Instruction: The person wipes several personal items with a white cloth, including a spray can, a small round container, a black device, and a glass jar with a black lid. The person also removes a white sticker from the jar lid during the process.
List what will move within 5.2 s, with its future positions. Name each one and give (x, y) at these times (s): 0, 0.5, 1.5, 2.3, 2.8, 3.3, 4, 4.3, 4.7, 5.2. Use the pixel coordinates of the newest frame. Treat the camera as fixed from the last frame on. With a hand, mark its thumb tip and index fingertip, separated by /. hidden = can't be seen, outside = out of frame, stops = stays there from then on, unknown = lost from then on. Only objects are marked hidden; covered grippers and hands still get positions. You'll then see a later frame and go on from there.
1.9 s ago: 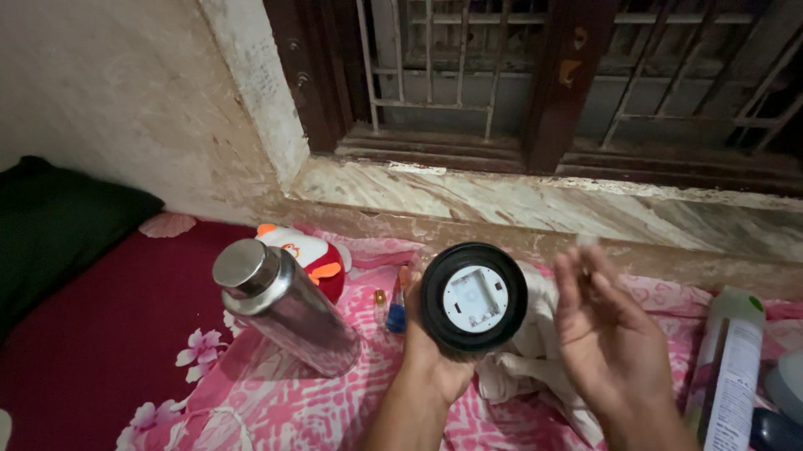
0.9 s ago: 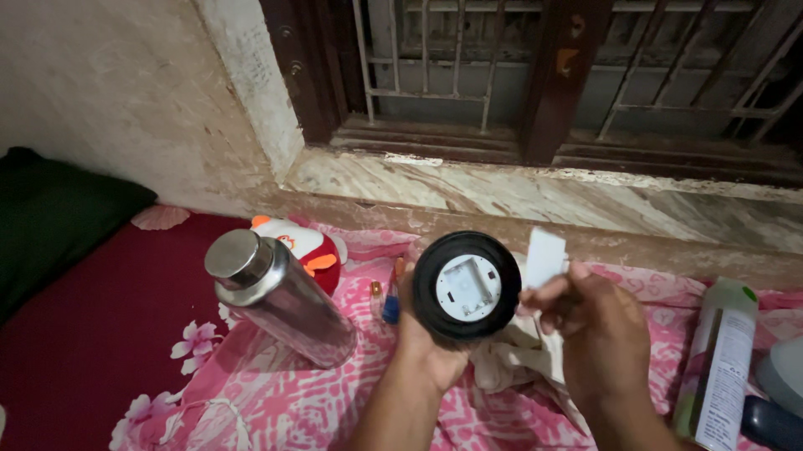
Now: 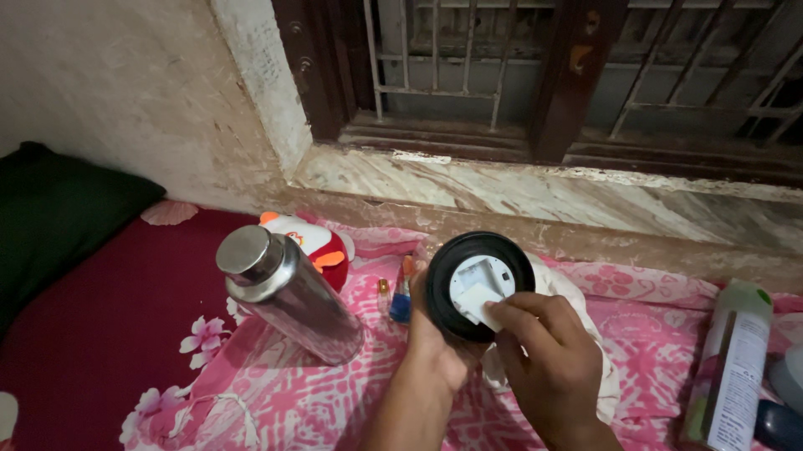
small white battery cover: (481, 304) (471, 306) (463, 306) (464, 307) (482, 295) (487, 290) stops
right hand: (504, 324)/(497, 311) (494, 335)/(491, 315) (460, 332)/(482, 302) (464, 335)/(486, 302) (479, 322)/(501, 294) (485, 319)/(506, 291) (476, 319)/(506, 307) (479, 317)/(503, 298) (480, 318)/(494, 299) (481, 319)/(491, 306)

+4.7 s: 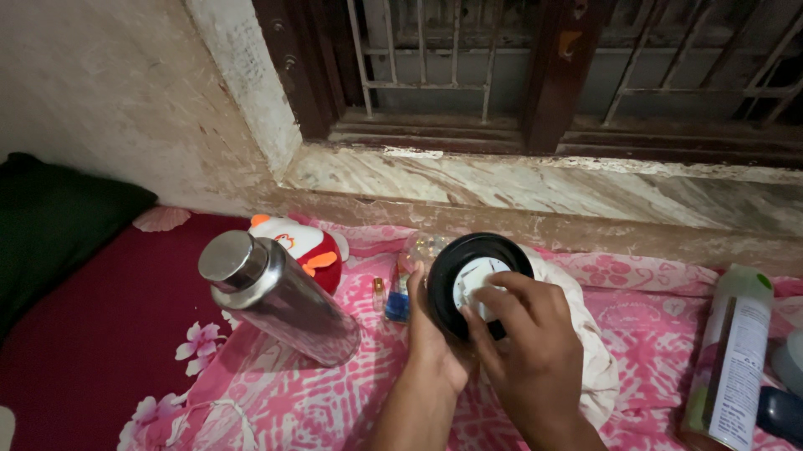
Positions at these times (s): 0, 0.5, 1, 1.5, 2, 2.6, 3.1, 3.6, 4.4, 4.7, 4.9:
right hand: (467, 311)/(480, 291) (468, 312)/(477, 298) (469, 312)/(480, 302) (470, 315)/(478, 307) (475, 317)/(481, 309) (474, 312)/(489, 309) (474, 315)/(490, 310) (473, 314)/(488, 309) (476, 317)/(491, 304) stops

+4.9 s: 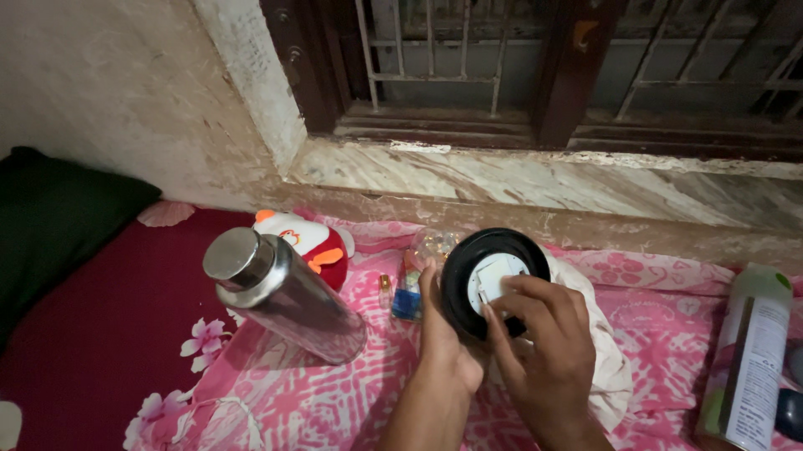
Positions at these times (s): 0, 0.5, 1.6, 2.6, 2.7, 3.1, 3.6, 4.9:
white cloth: (604, 343) (604, 343) (604, 343) (604, 343) (604, 343) (604, 343) (604, 343) (552, 336)
left hand: (425, 267)/(481, 257) (422, 266)/(478, 258) (419, 265)/(484, 257) (424, 263)/(485, 254) (426, 263)/(486, 253) (422, 263)/(477, 255) (423, 261)/(479, 255) (410, 259)/(469, 250)
right hand: (487, 313)/(501, 300) (485, 314)/(489, 292) (486, 318)/(481, 293) (490, 300)/(540, 238) (490, 298)/(539, 238) (512, 280)/(524, 246) (509, 284)/(521, 256) (580, 273)/(586, 278)

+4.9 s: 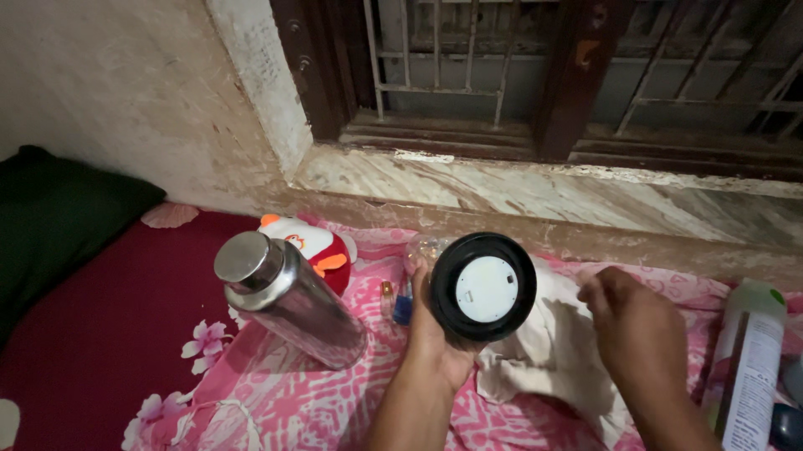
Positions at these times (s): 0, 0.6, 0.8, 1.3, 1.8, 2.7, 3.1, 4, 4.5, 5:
glass dome jar with black base: (470, 284) (469, 283) (468, 283) (461, 281) (444, 270) (439, 258) (439, 259) (448, 257) (453, 271) (466, 274)
small white battery cover: (486, 288) (484, 286) (483, 287) (483, 284) (473, 274) hidden hidden hidden hidden hidden
white cloth: (555, 347) (548, 329) (555, 321) (542, 317) (553, 323) (533, 382) (546, 406) (568, 367) (562, 369) (571, 357)
left hand: (415, 268)/(472, 260) (412, 268)/(467, 260) (413, 266)/(469, 258) (413, 268)/(469, 258) (400, 269)/(444, 253) (436, 260)/(405, 285) (438, 257)/(482, 266) (459, 243)/(499, 257) (473, 276)/(492, 286) (484, 279)/(483, 280)
right hand: (581, 285)/(587, 290) (567, 281)/(586, 289) (602, 266)/(611, 276) (530, 310)/(533, 283) (506, 337)/(507, 304) (517, 326)/(523, 284) (524, 321)/(526, 289) (564, 301)/(556, 255) (561, 333)/(565, 299) (561, 313)/(573, 298)

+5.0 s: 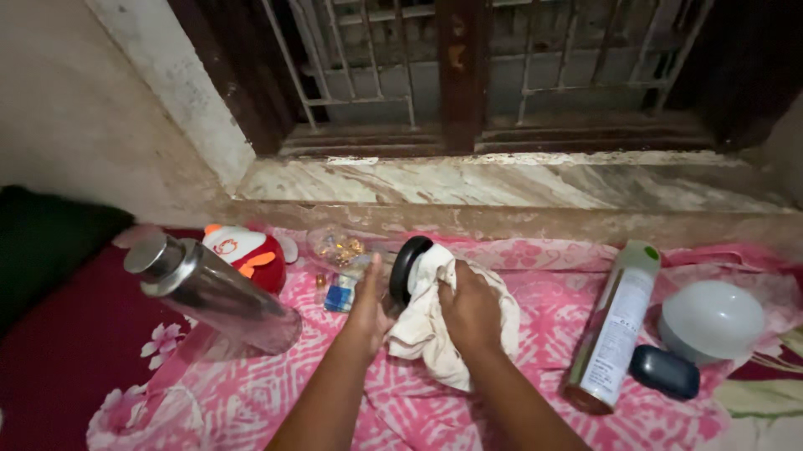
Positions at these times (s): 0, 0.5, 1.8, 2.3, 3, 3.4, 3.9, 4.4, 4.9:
glass dome jar with black base: (364, 259) (359, 247) (355, 245) (352, 248) (338, 275) (339, 287) (345, 275) (344, 283) (341, 270)
small white battery cover: hidden hidden hidden hidden (393, 273) (386, 290) (385, 276) hidden hidden
white cloth: (439, 317) (437, 320) (419, 289) (424, 286) (422, 317) (428, 331) (437, 317) (415, 327) (414, 349)
left hand: (374, 261)/(385, 263) (374, 249)/(388, 261) (376, 230)/(385, 247) (375, 239)/(381, 251) (340, 262)/(381, 266) (325, 275)/(382, 283) (323, 266)/(382, 269) (340, 270)/(392, 282) (341, 271)/(395, 277)
right hand: (441, 283)/(453, 269) (418, 305)/(448, 271) (428, 280)/(438, 244) (436, 280)/(449, 249) (421, 292)/(449, 266) (427, 309)/(446, 277) (461, 265)/(466, 256) (385, 310)/(381, 264) (419, 315)/(411, 283)

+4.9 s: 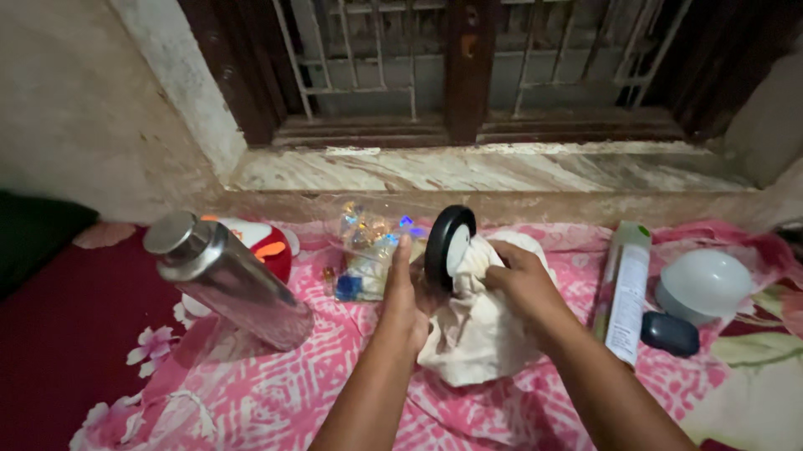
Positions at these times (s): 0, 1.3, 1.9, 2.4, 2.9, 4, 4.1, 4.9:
glass dome jar with black base: (397, 241) (406, 215) (436, 211) (416, 214) (452, 231) (420, 223) (413, 224) (408, 218)
white cloth: (479, 313) (502, 284) (522, 299) (473, 296) (495, 296) (466, 306) (466, 310) (469, 299)
left hand: (401, 240)/(447, 247) (441, 260)/(400, 219) (431, 260)/(422, 228) (431, 253)/(394, 219) (433, 256)/(422, 227) (393, 236)/(401, 238) (395, 239)/(395, 239) (414, 245)/(388, 246)
right hand: (486, 278)/(468, 251) (507, 241)/(499, 202) (498, 246)/(495, 222) (466, 267)/(479, 214) (494, 246)/(506, 209) (453, 279)/(475, 224) (444, 293)/(463, 231) (438, 287)/(453, 224)

